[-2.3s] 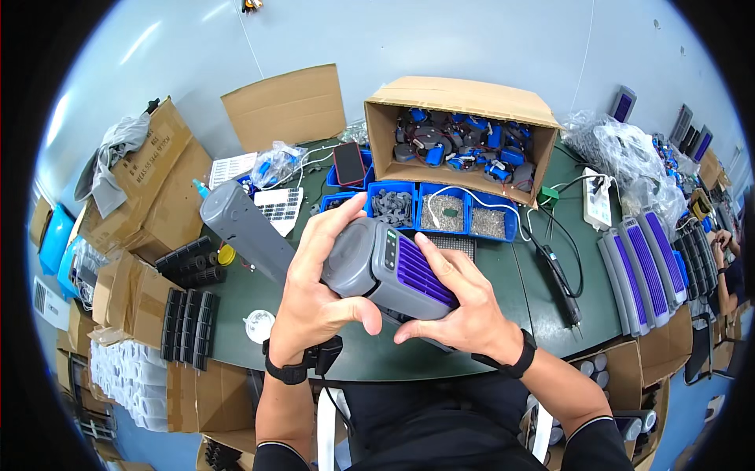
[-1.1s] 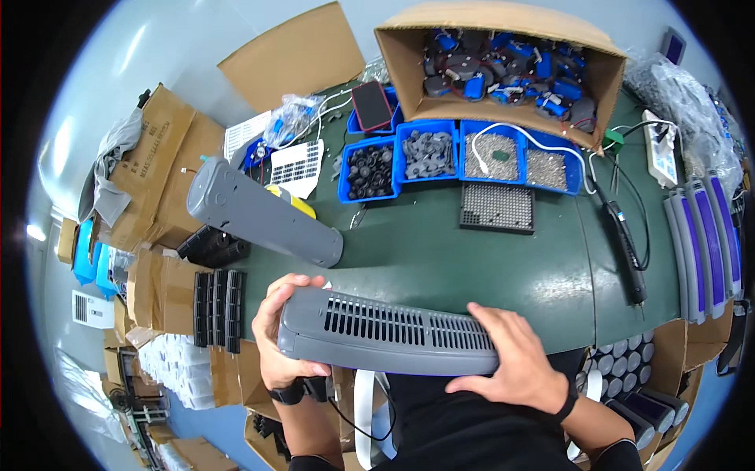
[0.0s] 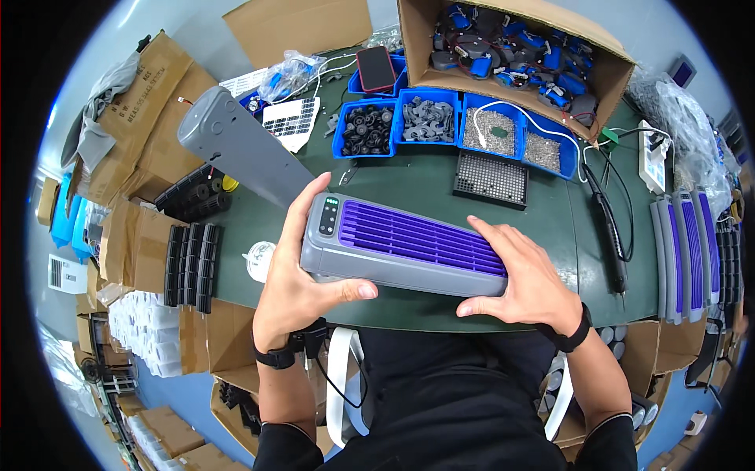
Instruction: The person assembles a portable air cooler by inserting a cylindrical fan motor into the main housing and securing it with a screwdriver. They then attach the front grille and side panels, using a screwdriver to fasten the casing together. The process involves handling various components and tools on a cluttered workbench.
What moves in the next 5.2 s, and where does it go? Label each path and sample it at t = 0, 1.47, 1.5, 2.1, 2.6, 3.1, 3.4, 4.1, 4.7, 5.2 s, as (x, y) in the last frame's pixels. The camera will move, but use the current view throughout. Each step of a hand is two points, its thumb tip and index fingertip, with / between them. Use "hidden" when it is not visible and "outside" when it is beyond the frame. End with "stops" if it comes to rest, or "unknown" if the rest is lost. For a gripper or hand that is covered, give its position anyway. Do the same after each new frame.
gray front cover with purple grille: (413, 241) (428, 237) (428, 237) (420, 248) (424, 246) (441, 257) (474, 241) (412, 177) (335, 221) (344, 220)
gray cooler housing with black fan rotor: (407, 280) (417, 288) (417, 288) (419, 294) (426, 290) (433, 292) (466, 291) (486, 275) (464, 311) (462, 316)
left hand: (387, 297)/(324, 177) (387, 289)/(343, 189) (388, 287)/(343, 191) (383, 285)/(341, 198) (380, 276)/(346, 198) (380, 299)/(331, 209) (392, 333)/(372, 219) (394, 266)/(386, 223) (315, 234)/(351, 222) (322, 242)/(352, 228)
right hand: (460, 316)/(476, 220) (485, 290)/(472, 222) (485, 292)/(472, 224) (482, 297)/(471, 232) (492, 300)/(471, 231) (516, 300)/(497, 211) (557, 226)/(507, 177) (571, 272)/(606, 167) (493, 362)/(517, 295) (461, 345)/(468, 289)

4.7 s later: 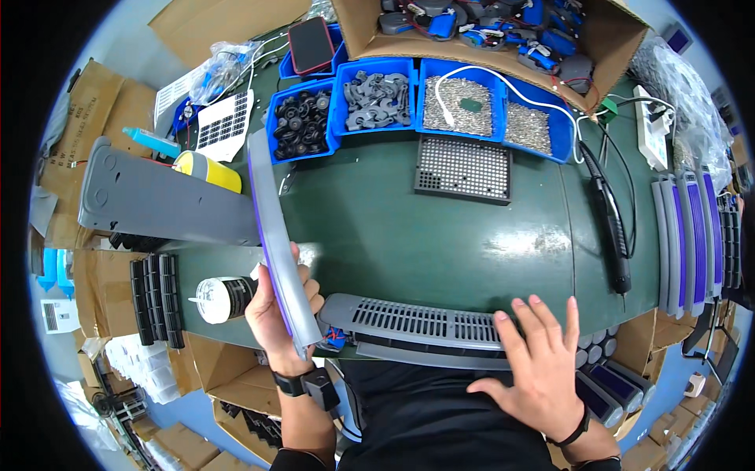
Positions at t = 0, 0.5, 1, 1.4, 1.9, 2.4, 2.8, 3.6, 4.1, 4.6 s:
gray front cover with purple grille: (275, 247) (288, 243) (297, 239) (304, 235) (342, 202) (336, 203) (335, 205) (323, 253) (359, 231) (359, 231)
gray cooler housing with black fan rotor: (442, 330) (441, 335) (441, 335) (455, 329) (509, 288) (514, 287) (515, 291) (496, 320) (501, 322) (504, 316)
left hand: (256, 267)/(296, 243) (265, 275)/(300, 248) (269, 280)/(299, 251) (280, 259)/(309, 239) (332, 222)/(354, 207) (323, 219)/(341, 209) (318, 219)/(341, 213) (294, 246)/(317, 233) (324, 350)/(274, 305) (446, 342)/(480, 285)
right hand: (478, 387)/(503, 315) (441, 372)/(443, 312) (444, 375)/(443, 314) (456, 362)/(456, 301) (518, 327)/(527, 255) (545, 321)/(586, 261) (551, 330)/(592, 267) (552, 364)/(574, 305) (554, 359)/(595, 308) (562, 352)/(583, 309)

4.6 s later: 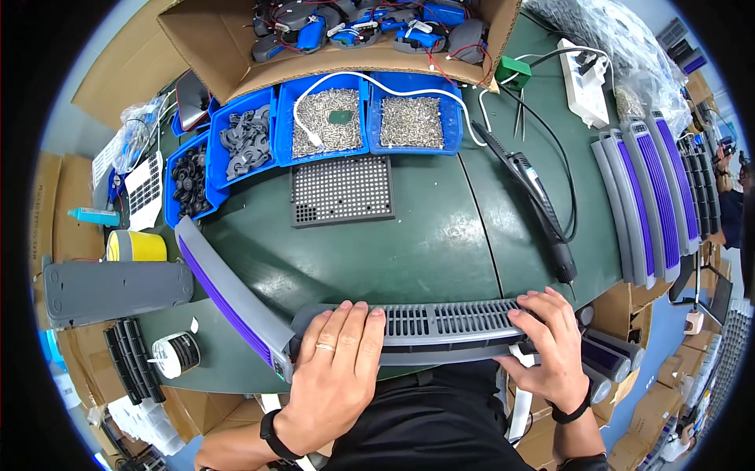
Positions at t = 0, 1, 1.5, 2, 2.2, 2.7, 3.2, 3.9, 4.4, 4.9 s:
gray cooler housing with black fan rotor: (427, 331) (431, 310) (430, 305) (429, 299) (431, 293) (429, 285) (431, 288) (413, 284) (408, 284) hidden
black corded electric screwdriver: (544, 214) (544, 214) (544, 214) (544, 214) (540, 195) (622, 215) (562, 295) (477, 340) (464, 359) (450, 364)
left hand: (365, 368)/(375, 313) (382, 347)/(380, 268) (394, 359)/(381, 264) (395, 344)/(380, 261) (399, 338)/(377, 258) (392, 323)/(375, 257) (406, 324)/(380, 262) (408, 322)/(381, 259) (409, 319)/(392, 272) (414, 325)/(401, 279)
right hand: (505, 356)/(512, 315) (514, 334)/(509, 268) (512, 330)/(503, 258) (536, 235)/(545, 200) (533, 204)/(553, 173) (626, 181)/(610, 160) (710, 257)/(515, 113) (644, 336)/(399, 302) (616, 391)/(376, 311) (546, 415)/(393, 316)

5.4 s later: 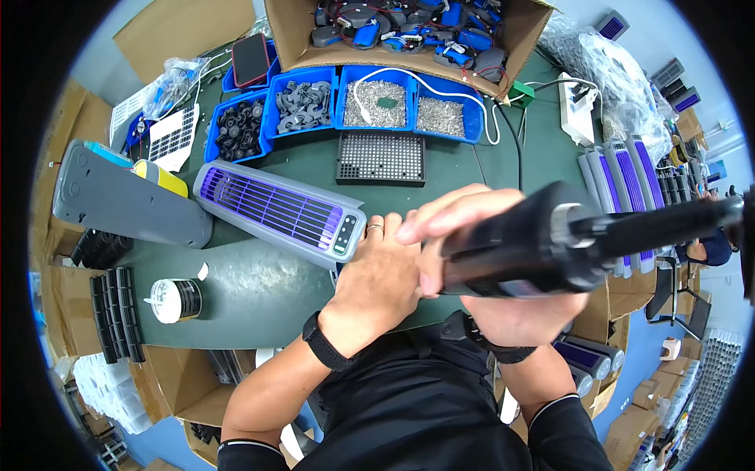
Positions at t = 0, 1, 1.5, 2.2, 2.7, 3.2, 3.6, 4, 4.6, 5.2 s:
gray cooler housing with black fan rotor: hidden (448, 250) (450, 247) (447, 251) (455, 244) (446, 286) (447, 299) (458, 309) (456, 281) (450, 292)
black corded electric screwdriver: (517, 247) (597, 219) (594, 226) (590, 234) (629, 221) (568, 282) (570, 281) (572, 281) (564, 284) (561, 290)
left hand: (426, 283)/(416, 225) (456, 269)/(456, 202) (460, 272)/(455, 214) (467, 278)/(472, 209) (459, 286)/(453, 201) (439, 349)/(437, 287) (242, 293)/(236, 275) (228, 289)/(193, 267) (433, 317)/(432, 275) (426, 337)/(425, 283)
right hand: (573, 253)/(452, 223) (661, 246)/(565, 189) (654, 254)/(554, 202) (645, 260)/(545, 205) (689, 230)/(609, 159) (539, 275)/(545, 249) (543, 289)/(549, 263) (554, 285)/(554, 261) (549, 278)/(551, 259) (546, 288)/(549, 274)

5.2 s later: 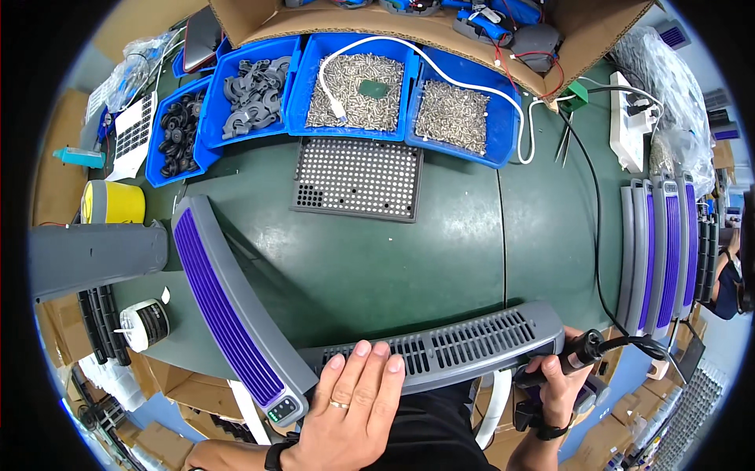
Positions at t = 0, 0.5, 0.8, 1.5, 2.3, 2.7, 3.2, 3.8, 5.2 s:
gray cooler housing with black fan rotor: (432, 353) (431, 354) (431, 353) (438, 349) (432, 343) (432, 334) (425, 315) (418, 308) (419, 306)
black corded electric screwdriver: (562, 363) (562, 363) (562, 362) (562, 358) (556, 354) (563, 342) (569, 309) (571, 307) (656, 384)
left hand: (392, 407)/(396, 362) (388, 392)/(396, 363) (390, 388)/(395, 362) (386, 389)/(392, 360) (371, 387)/(387, 358) (371, 377)/(389, 327) (371, 366)/(369, 294) (366, 354)/(368, 295) (387, 348)/(396, 275)
right hand: (545, 361)/(554, 329) (544, 361)/(557, 334) (540, 363)/(549, 335) (551, 358)/(554, 327) (541, 344)/(547, 320) (549, 309)/(553, 307) (546, 271)/(552, 281) (551, 259)/(554, 268) unknown

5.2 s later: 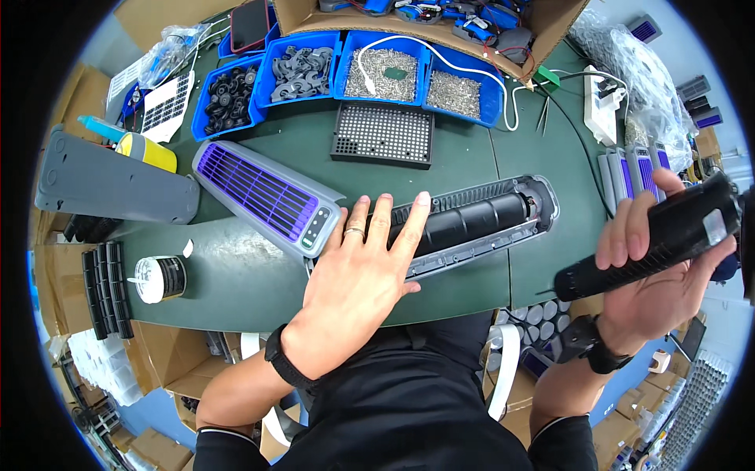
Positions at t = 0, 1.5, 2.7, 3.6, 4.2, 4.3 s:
gray cooler housing with black fan rotor: (439, 232) (415, 222) (449, 236) (457, 237) stops
black corded electric screwdriver: (649, 245) (489, 222) (653, 250) (625, 248) (616, 265) (614, 275)
left hand: (408, 283)/(421, 198) (410, 271)/(422, 200) (430, 264)/(439, 258) (443, 229)/(442, 211) (445, 229)/(441, 215) (445, 227)/(440, 217)
right hand: (724, 242)/(652, 150) (689, 270)/(423, 166) (743, 297)/(687, 152) (705, 294)/(624, 196) (694, 314)/(595, 218) (690, 323)/(593, 233)

